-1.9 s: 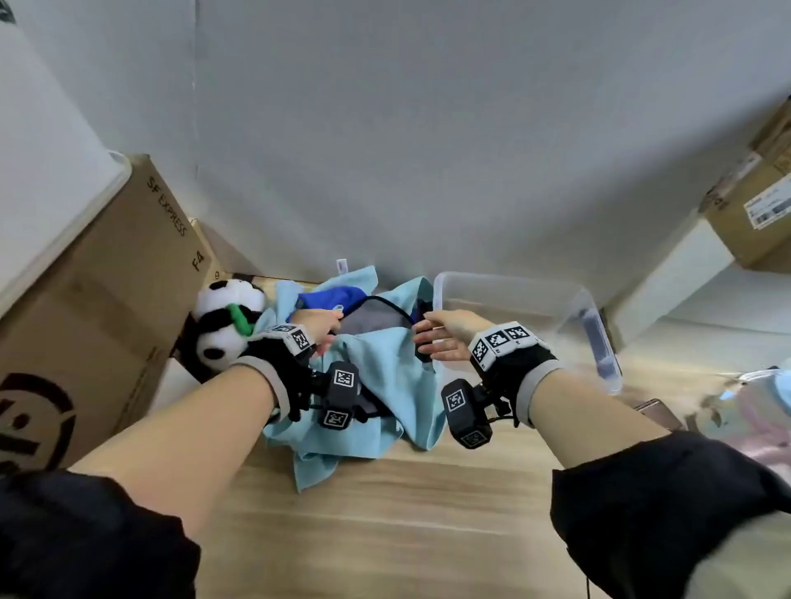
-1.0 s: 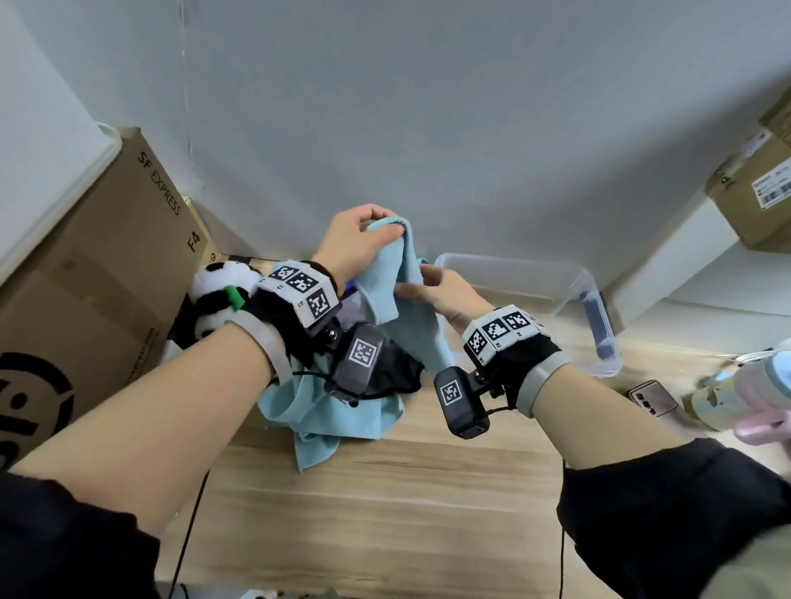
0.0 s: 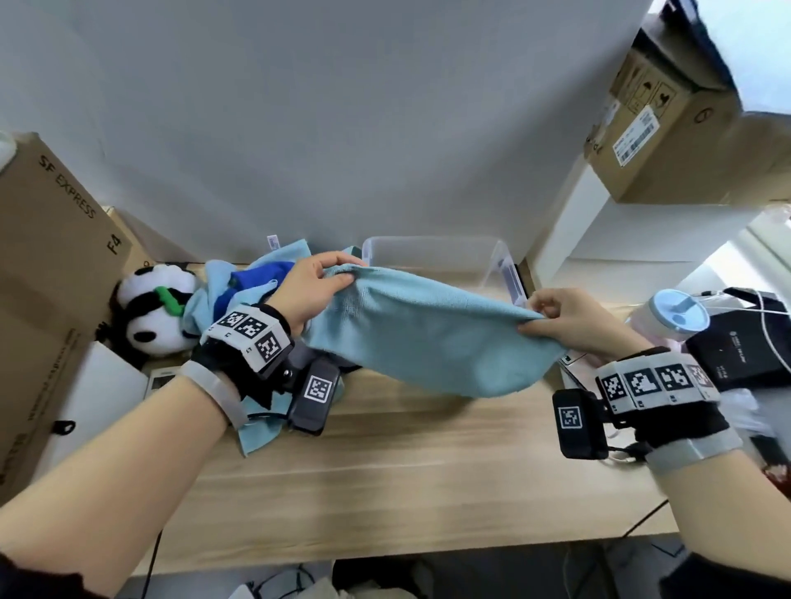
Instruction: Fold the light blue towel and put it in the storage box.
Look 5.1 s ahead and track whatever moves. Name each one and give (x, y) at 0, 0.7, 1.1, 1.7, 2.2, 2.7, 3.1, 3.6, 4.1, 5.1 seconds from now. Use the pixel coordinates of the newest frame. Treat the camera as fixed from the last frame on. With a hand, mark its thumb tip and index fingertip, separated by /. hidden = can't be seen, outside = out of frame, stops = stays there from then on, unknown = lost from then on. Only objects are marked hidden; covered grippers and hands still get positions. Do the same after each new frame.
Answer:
light blue towel: (433, 331) (454, 303) (440, 390) (442, 436) (442, 432) (444, 419) (447, 417) (441, 416) (446, 425) (450, 417)
left hand: (356, 274)/(369, 266) (366, 224)/(365, 219) (371, 398)/(370, 398) (350, 451)/(348, 446) (360, 418)/(361, 415) (360, 374)/(359, 373) (364, 364)/(368, 366) (368, 384)/(354, 367) (374, 451)/(365, 446) (399, 441)/(413, 438)
right hand: (517, 328)/(527, 327) (564, 258)/(567, 224) (522, 425)/(512, 411) (521, 481)/(531, 472) (524, 446)/(529, 453) (535, 414)/(538, 399) (532, 404)/(537, 391) (519, 416)/(518, 413) (452, 443)/(484, 411) (396, 485)/(409, 441)

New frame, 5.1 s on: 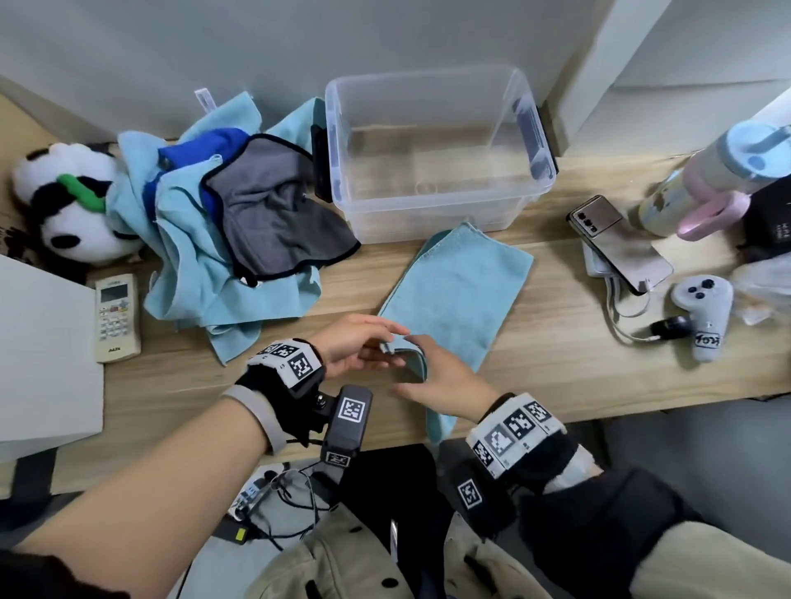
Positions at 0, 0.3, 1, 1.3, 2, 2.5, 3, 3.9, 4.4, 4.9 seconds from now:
light blue towel: (451, 309) (455, 307) (456, 306) (451, 308) (436, 307) (432, 302) (433, 301) (414, 316) (410, 316) (399, 322)
left hand: (391, 340)/(408, 336) (377, 331)/(401, 329) (389, 325)/(388, 332) (389, 335)/(381, 342) (385, 359)/(374, 355) (413, 364)/(412, 337) (391, 323)/(387, 319) (399, 328)/(395, 313) (372, 328)/(361, 321) (355, 299)/(341, 328)
right hand: (391, 387)/(403, 338) (456, 377)/(447, 378) (467, 377)/(462, 362) (464, 370)/(462, 363) (436, 370)/(445, 344) (451, 356)/(436, 351) (478, 322)/(479, 325) (452, 346)/(434, 331) (448, 307)/(458, 304) (435, 334)/(474, 350)

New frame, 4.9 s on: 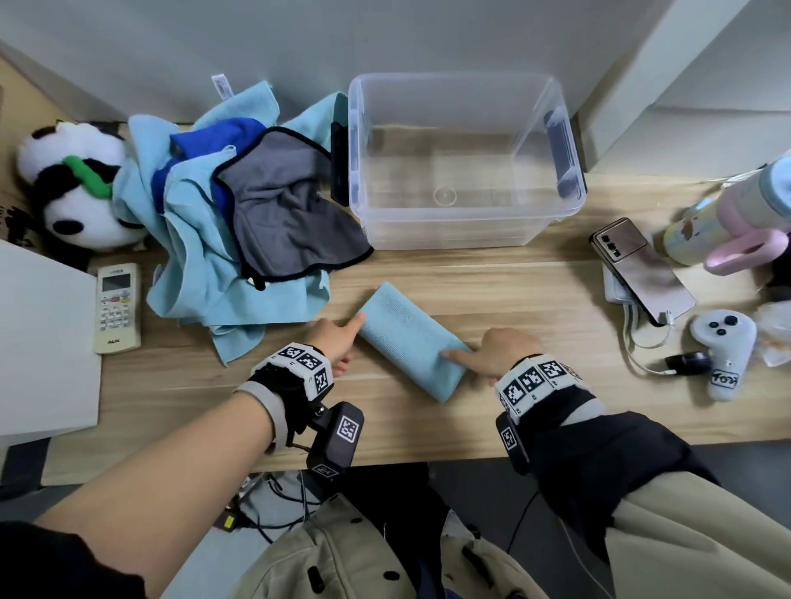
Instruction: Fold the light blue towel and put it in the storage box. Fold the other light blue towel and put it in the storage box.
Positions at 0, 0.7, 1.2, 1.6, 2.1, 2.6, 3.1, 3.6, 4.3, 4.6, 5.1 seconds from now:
light blue towel: (412, 341) (395, 332) (407, 215) (430, 123) (410, 144) (392, 176) (389, 200) stops
light blue towel: (201, 247) (201, 247) (201, 247) (201, 247) (201, 247) (201, 247) (201, 247) (215, 197) (262, 212) (274, 145) (386, 188)
left hand: (366, 308)/(348, 335) (393, 342)/(392, 317) (402, 220)/(395, 191) (361, 182)/(347, 148) (368, 151)/(356, 134) (365, 154)/(357, 131) (333, 145)/(334, 147) (206, 210)/(210, 196) (184, 163)/(188, 183) outside outside/(348, 42)
right hand: (445, 351)/(483, 370) (415, 316)/(416, 342) (426, 219)/(420, 200) (452, 136)/(444, 120) (435, 152)/(426, 160) (416, 166)/(416, 169) (423, 144)/(417, 149) (345, 169)/(334, 177) (272, 224)/(267, 227) (237, 150)/(253, 107) (385, 77)/(409, 38)

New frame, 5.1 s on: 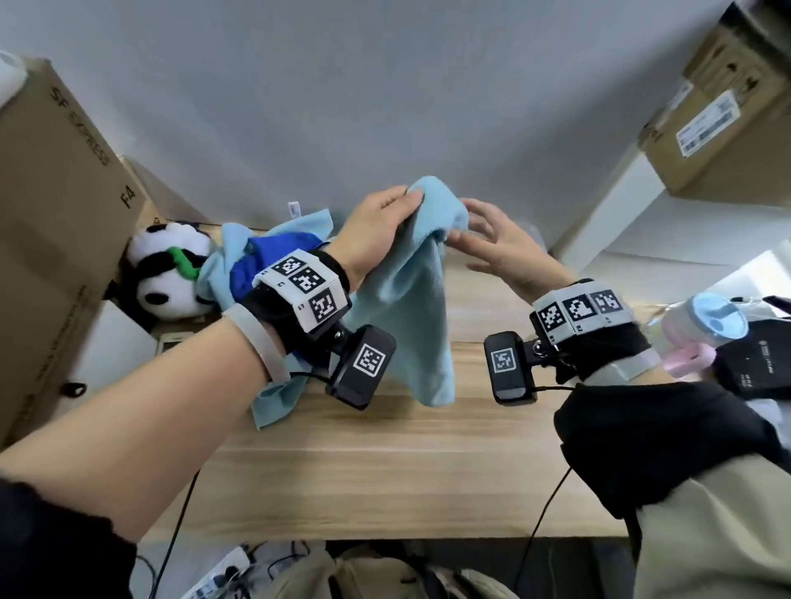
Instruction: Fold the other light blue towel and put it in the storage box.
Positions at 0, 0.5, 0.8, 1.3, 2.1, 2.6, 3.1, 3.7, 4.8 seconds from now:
light blue towel: (418, 290) (476, 314) (490, 328) (450, 337) (490, 283) (447, 407) (440, 424) (438, 424) (442, 417)
left hand: (423, 191)/(427, 213) (509, 239)/(499, 236) (499, 253)/(502, 260) (384, 241)/(397, 241) (370, 212)/(384, 216) (362, 388)/(367, 391) (356, 420)/(356, 414) (349, 425)/(352, 420) (358, 393)/(362, 380)
right hand: (444, 230)/(452, 206) (508, 241)/(513, 246) (530, 289)/(526, 275) (526, 373)/(525, 362) (656, 243)/(631, 268) (524, 415)/(529, 439) (525, 454)/(530, 459) (526, 403)/(533, 395) (542, 421)/(545, 427)

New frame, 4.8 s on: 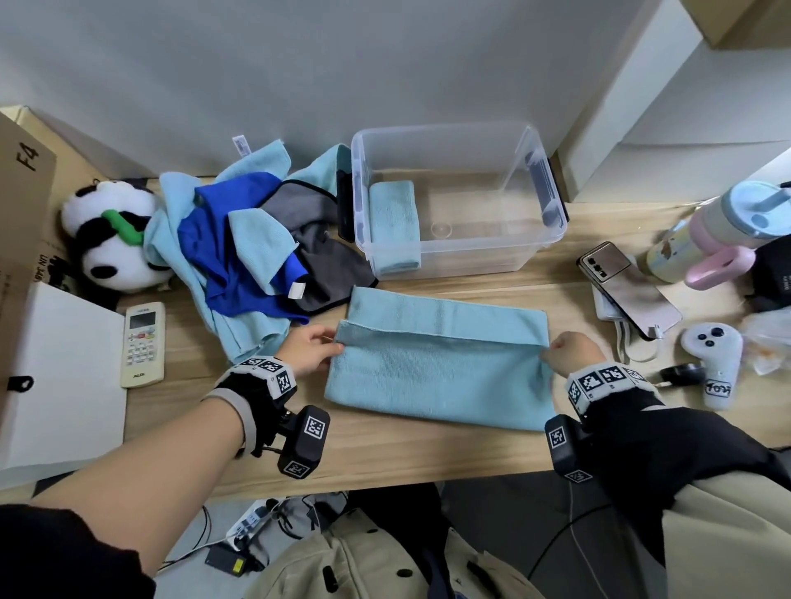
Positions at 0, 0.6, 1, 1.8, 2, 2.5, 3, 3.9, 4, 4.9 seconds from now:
light blue towel: (441, 358) (443, 351) (447, 348) (443, 350) (448, 359) (446, 367) (449, 372) (477, 356) (477, 355) (467, 358)
left hand: (340, 347)/(344, 333) (349, 326)/(349, 331) (344, 319)/(345, 325) (351, 341)/(351, 337) (356, 370)/(355, 358) (362, 381)/(349, 362) (361, 391)/(357, 375) (416, 349)/(427, 353) (403, 361)/(419, 359) (399, 365)/(395, 370)
right hand: (546, 354)/(550, 361) (546, 339)/(543, 341) (547, 335)/(547, 334) (510, 342)/(509, 343) (494, 360)/(504, 348) (464, 375)/(477, 335) (468, 383)/(501, 353) (462, 417)/(455, 404) (477, 419)/(472, 422) (470, 415)/(469, 411)

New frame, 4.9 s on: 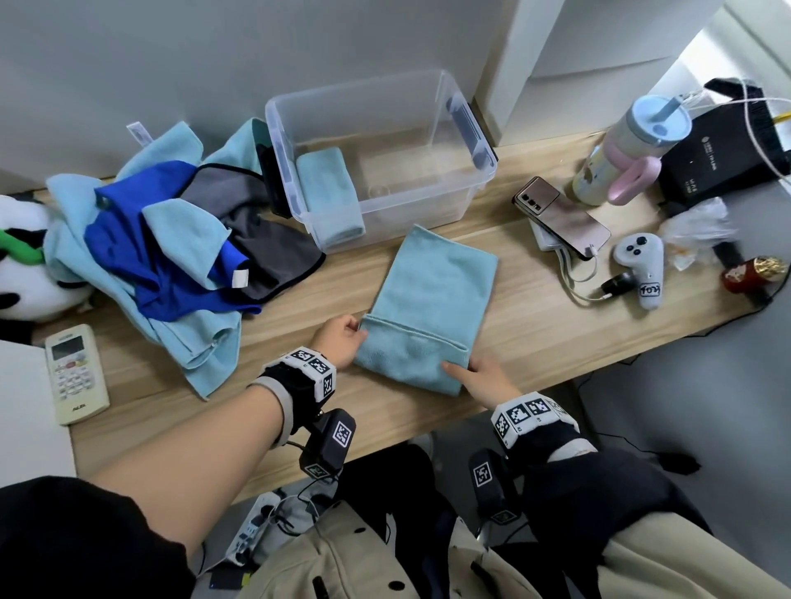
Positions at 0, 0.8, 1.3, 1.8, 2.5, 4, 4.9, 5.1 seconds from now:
light blue towel: (429, 311) (406, 317) (404, 318) (400, 310) stops
left hand: (364, 333)/(361, 338) (361, 357)/(360, 359) (364, 366)/(355, 364) (381, 337)/(376, 332) (358, 329)/(355, 336) (389, 351)/(372, 328) (353, 311)/(340, 307) (354, 307)/(340, 302)
right hand: (442, 364)/(441, 361) (449, 349)/(458, 352) (419, 353)/(429, 344) (420, 365)/(401, 352) (440, 333)/(446, 333) (423, 342)/(412, 329) (422, 302)/(431, 287) (425, 298)/(436, 287)

